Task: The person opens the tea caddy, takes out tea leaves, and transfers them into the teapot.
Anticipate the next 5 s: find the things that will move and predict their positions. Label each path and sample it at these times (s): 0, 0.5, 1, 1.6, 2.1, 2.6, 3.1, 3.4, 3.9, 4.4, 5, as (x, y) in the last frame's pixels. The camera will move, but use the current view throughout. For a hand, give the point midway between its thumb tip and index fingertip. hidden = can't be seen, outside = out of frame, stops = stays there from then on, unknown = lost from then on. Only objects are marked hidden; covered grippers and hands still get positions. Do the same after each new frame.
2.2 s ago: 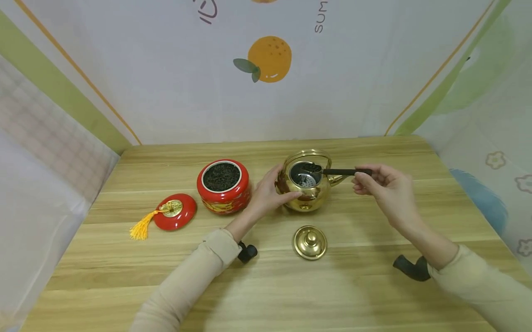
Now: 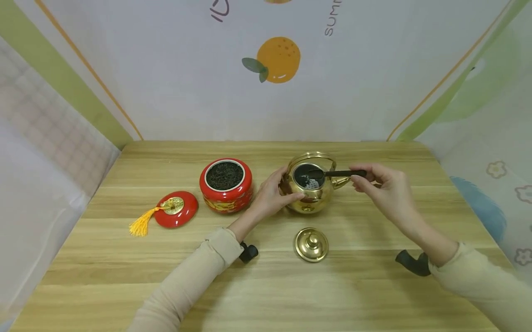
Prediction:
dark wooden tea scoop: (335, 173) (342, 174) (349, 174) (390, 181) (397, 194) (386, 201) (381, 205) stops
right hand: (347, 175) (355, 181) (363, 182) (412, 191) (410, 203) (399, 210) (392, 218) (390, 226) (387, 231) (386, 231) (379, 220)

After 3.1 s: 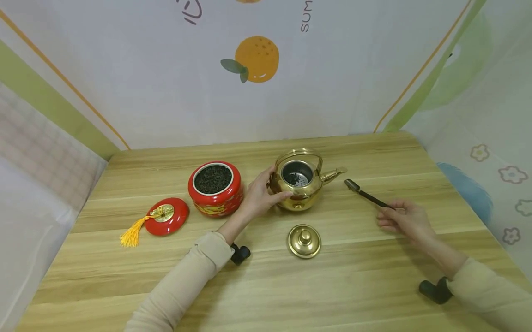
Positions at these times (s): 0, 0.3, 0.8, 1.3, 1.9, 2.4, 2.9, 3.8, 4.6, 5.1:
gold teapot lid: (304, 241) (304, 241) (304, 241) (304, 241) (304, 241) (304, 241) (304, 241) (307, 236) (309, 201) (300, 184)
right hand: (380, 208) (379, 216) (376, 221) (376, 221) (368, 211) (320, 227) (302, 240) (304, 236) (309, 200) (301, 182)

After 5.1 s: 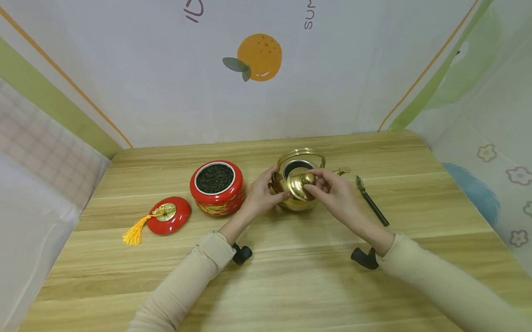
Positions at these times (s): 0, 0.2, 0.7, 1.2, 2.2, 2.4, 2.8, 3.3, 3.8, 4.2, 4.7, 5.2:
gold teapot lid: (303, 184) (300, 181) (299, 175) stops
right hand: (303, 182) (301, 178) (298, 170) (297, 167) (297, 166) (297, 167) (297, 167) (297, 167) (297, 168) (297, 167) (296, 168) (296, 174)

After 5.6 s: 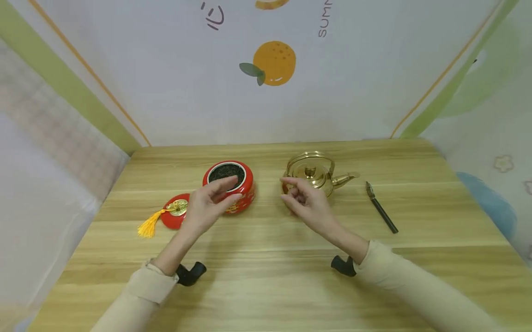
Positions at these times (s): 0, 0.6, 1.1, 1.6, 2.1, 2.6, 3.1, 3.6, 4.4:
red tea caddy lid with yellow tassel: (179, 211) (179, 211) (181, 212) (181, 211) (179, 206) (196, 180) (221, 175) (227, 177) hidden
left hand: (234, 188) (173, 203) (174, 207) (174, 208) (171, 203) (187, 177) (214, 170) (221, 170) unknown
right hand: (277, 190) (250, 186) (240, 181) stops

